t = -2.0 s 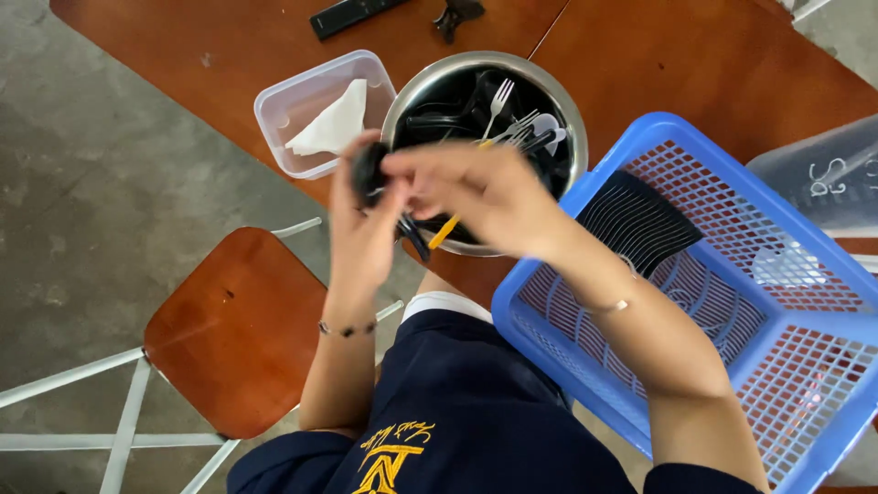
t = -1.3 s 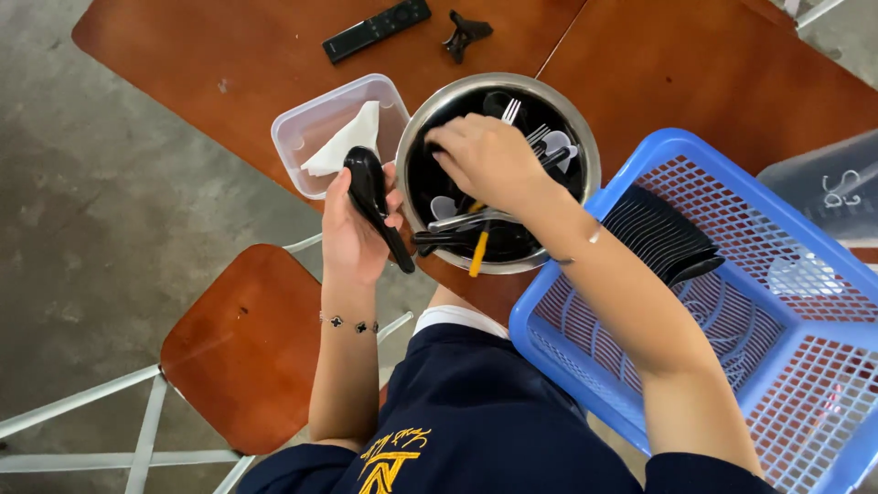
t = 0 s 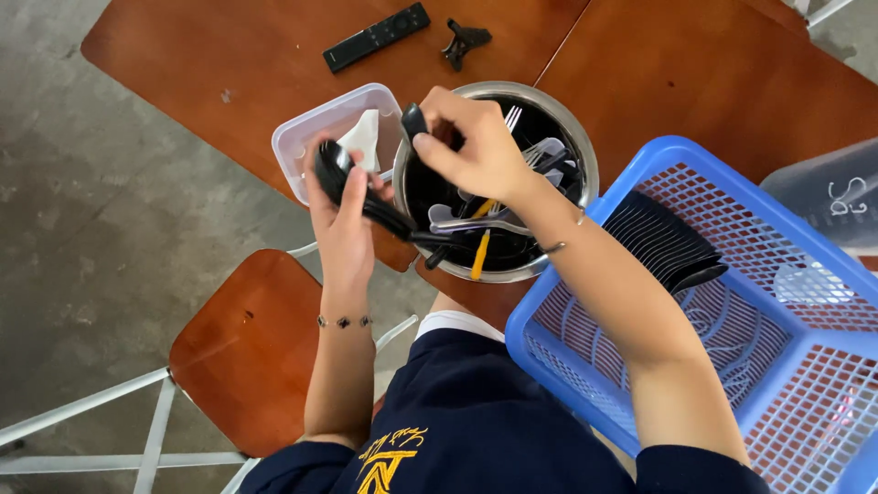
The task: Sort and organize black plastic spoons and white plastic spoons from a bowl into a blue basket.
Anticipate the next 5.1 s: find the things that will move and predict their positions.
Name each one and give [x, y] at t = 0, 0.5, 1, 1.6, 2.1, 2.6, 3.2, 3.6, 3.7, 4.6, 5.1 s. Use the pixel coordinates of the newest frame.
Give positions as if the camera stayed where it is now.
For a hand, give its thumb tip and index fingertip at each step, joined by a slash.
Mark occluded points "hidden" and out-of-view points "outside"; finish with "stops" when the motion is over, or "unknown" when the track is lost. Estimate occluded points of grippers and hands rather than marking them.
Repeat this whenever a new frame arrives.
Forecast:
stack of black plastic spoons: [365, 199] [348, 182] [358, 203] [375, 204] [346, 191] [343, 225] [377, 229] [374, 232] [363, 233] [433, 249] [369, 238]
left hand: [360, 172]/[326, 134] [347, 155]/[310, 130] [351, 175]/[333, 151] [346, 167]/[365, 158] [334, 166]/[336, 153] [320, 201]/[315, 182] [372, 205]/[364, 191] [365, 206]/[356, 191] [353, 205]/[341, 186] [425, 225]/[430, 188] [346, 219]/[349, 182]
right hand: [418, 144]/[429, 133] [459, 84]/[458, 82] [486, 152]/[487, 136] [450, 143]/[451, 138] [429, 241]/[410, 217] [488, 156]/[504, 150] [509, 157]/[519, 145] [498, 137]/[509, 135] [488, 120]/[503, 117] [425, 206]/[453, 199] [454, 242]/[465, 219]

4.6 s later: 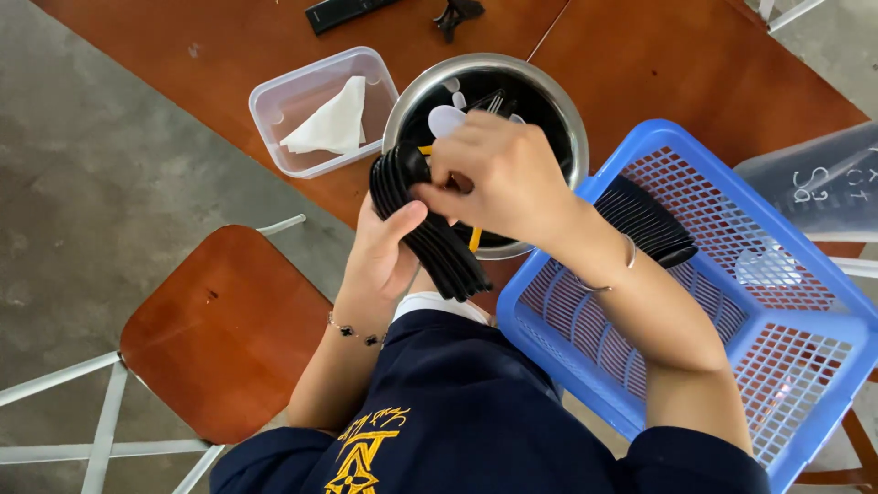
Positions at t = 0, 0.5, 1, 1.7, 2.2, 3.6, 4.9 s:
stack of black plastic spoons: [425, 233] [358, 219] [354, 228] [389, 257] [387, 251] [696, 277] [674, 270]
left hand: [420, 207]/[425, 170] [334, 197]/[338, 159] [339, 209]/[330, 168] [372, 223]/[393, 197] [364, 223]/[395, 198] [726, 257]/[710, 221] [695, 233]/[709, 221]
right hand: [421, 187]/[452, 182] [445, 227]/[457, 204] [457, 227]/[435, 194] [465, 263]/[456, 255] [436, 194]/[433, 189] [699, 299]/[730, 262] [697, 275]/[707, 253]

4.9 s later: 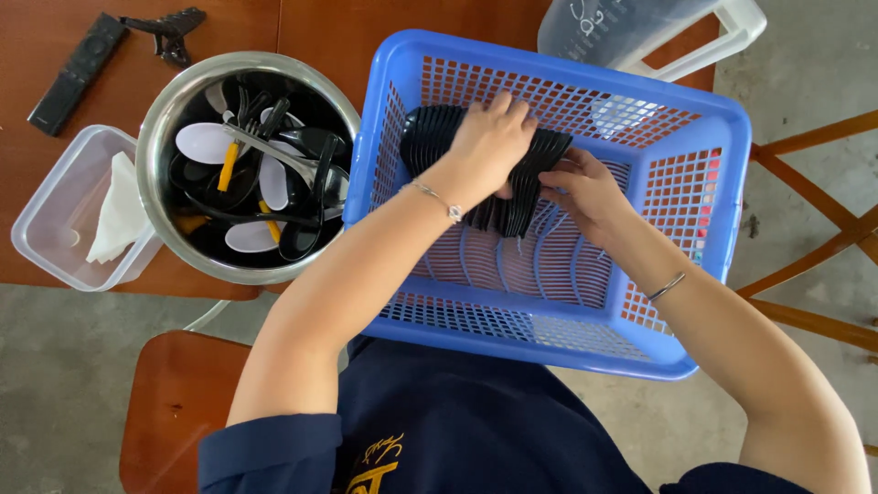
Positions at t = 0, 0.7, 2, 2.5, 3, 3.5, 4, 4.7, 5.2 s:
stack of black plastic spoons: [527, 181] [529, 175] [518, 205] stops
stack of black plastic spoons: hidden hidden hidden hidden hidden hidden [215, 228] [169, 260] [249, 298]
left hand: [519, 140]/[525, 121] [511, 143]/[541, 107] [376, 80]/[368, 72] [233, 91]/[206, 82] [110, 263]/[89, 269] [287, 228]/[253, 209] [242, 227]/[210, 205] [128, 270]/[156, 211] [177, 276]/[199, 229]
right hand: [545, 176]/[548, 147] [548, 183]/[547, 142] [564, 154]/[572, 128] [568, 161]/[565, 153] [467, 198]/[465, 181] [334, 178]/[338, 150] [323, 193]/[319, 172] [268, 254]/[236, 224] [233, 311]/[193, 306]

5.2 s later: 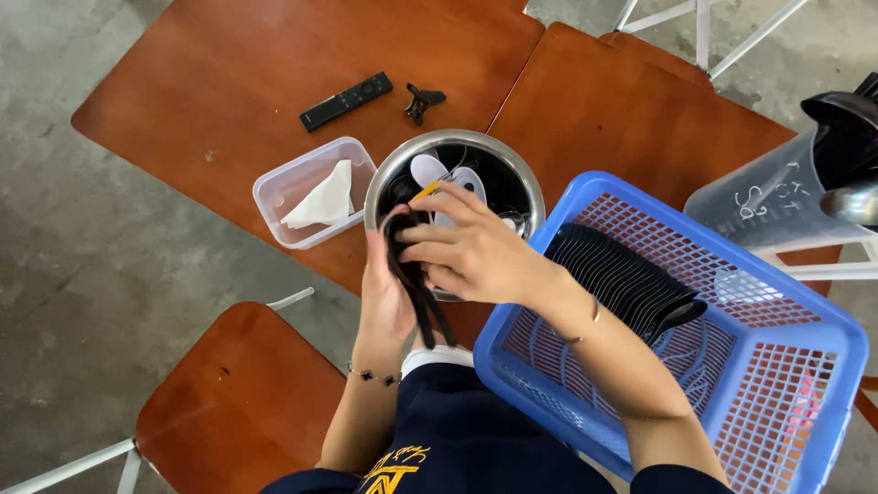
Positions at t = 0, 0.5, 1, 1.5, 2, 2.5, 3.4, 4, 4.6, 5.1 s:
stack of black plastic spoons: [412, 274] [361, 278] [357, 233] [354, 273] [362, 264] [344, 266] [385, 262] [384, 262] [377, 258] [363, 246]
black plastic spoon: hidden hidden hidden hidden hidden hidden hidden [395, 187] [370, 227] hidden
left hand: [378, 231]/[406, 206] [320, 235]/[324, 222] [358, 238]/[337, 210] [339, 244]/[304, 221] [363, 247]/[324, 224] [330, 240]/[295, 220] [376, 237]/[351, 207] [372, 237]/[349, 207] [340, 231]/[332, 203] [335, 236]/[327, 207]
right hand: [427, 276]/[409, 257] [421, 240]/[447, 225] [378, 267]/[387, 259] [402, 213]/[414, 192] [349, 247]/[367, 240] [403, 232]/[401, 217] [393, 209]/[410, 194] [412, 159]/[415, 163] [410, 203]/[406, 208] [398, 293]/[389, 270]

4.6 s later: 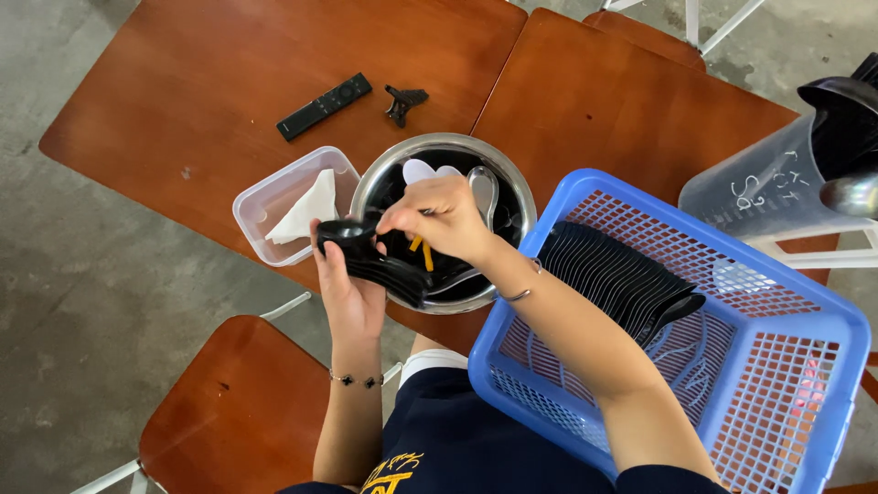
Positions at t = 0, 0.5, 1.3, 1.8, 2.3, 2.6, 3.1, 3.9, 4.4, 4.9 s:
stack of black plastic spoons: [368, 268] [352, 257] [358, 265] [359, 265] [360, 265] [361, 265] [364, 264] [379, 260] [374, 261] [375, 267]
black plastic spoon: hidden hidden hidden hidden hidden [384, 229] [386, 192] [375, 232] hidden hidden
left hand: [327, 244]/[318, 215] [322, 250]/[313, 220] [324, 251]/[315, 219] [325, 250]/[317, 219] [327, 250]/[319, 220] [329, 249]/[323, 218] [333, 248]/[321, 215] [363, 250]/[326, 215] [355, 252]/[325, 214] [363, 257]/[325, 212]
right hand: [394, 213]/[390, 218] [387, 306]/[377, 282] [406, 269]/[398, 240] [396, 246]/[390, 246] [393, 233]/[393, 227] [389, 218]/[383, 210] [389, 177]/[388, 166] [372, 226]/[371, 218] [372, 239]/[363, 227] [370, 248]/[341, 221]

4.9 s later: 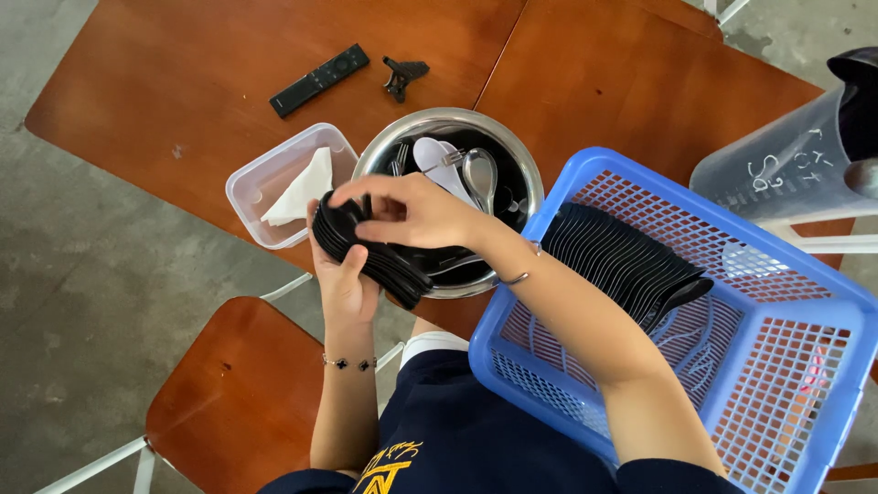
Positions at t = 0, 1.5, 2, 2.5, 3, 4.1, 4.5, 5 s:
stack of black plastic spoons: [370, 255] [364, 249] [362, 243] [360, 244] [356, 245] [364, 245] [364, 245] [363, 256]
black plastic spoon: hidden hidden hidden hidden hidden hidden [433, 206] [360, 254]
left hand: [357, 245]/[317, 199] [344, 236]/[320, 198] [339, 232]/[317, 197] [331, 232]/[318, 197] [326, 234]/[336, 209] [341, 233]/[319, 197] [342, 235]/[325, 198] [335, 246]/[358, 220]
right hand: [363, 238]/[332, 210] [363, 200]/[345, 171] [420, 214]/[415, 192] [404, 258]/[413, 232] [415, 258]/[409, 222] [430, 246]/[422, 208] [430, 230]/[414, 209] [382, 283]/[370, 280]

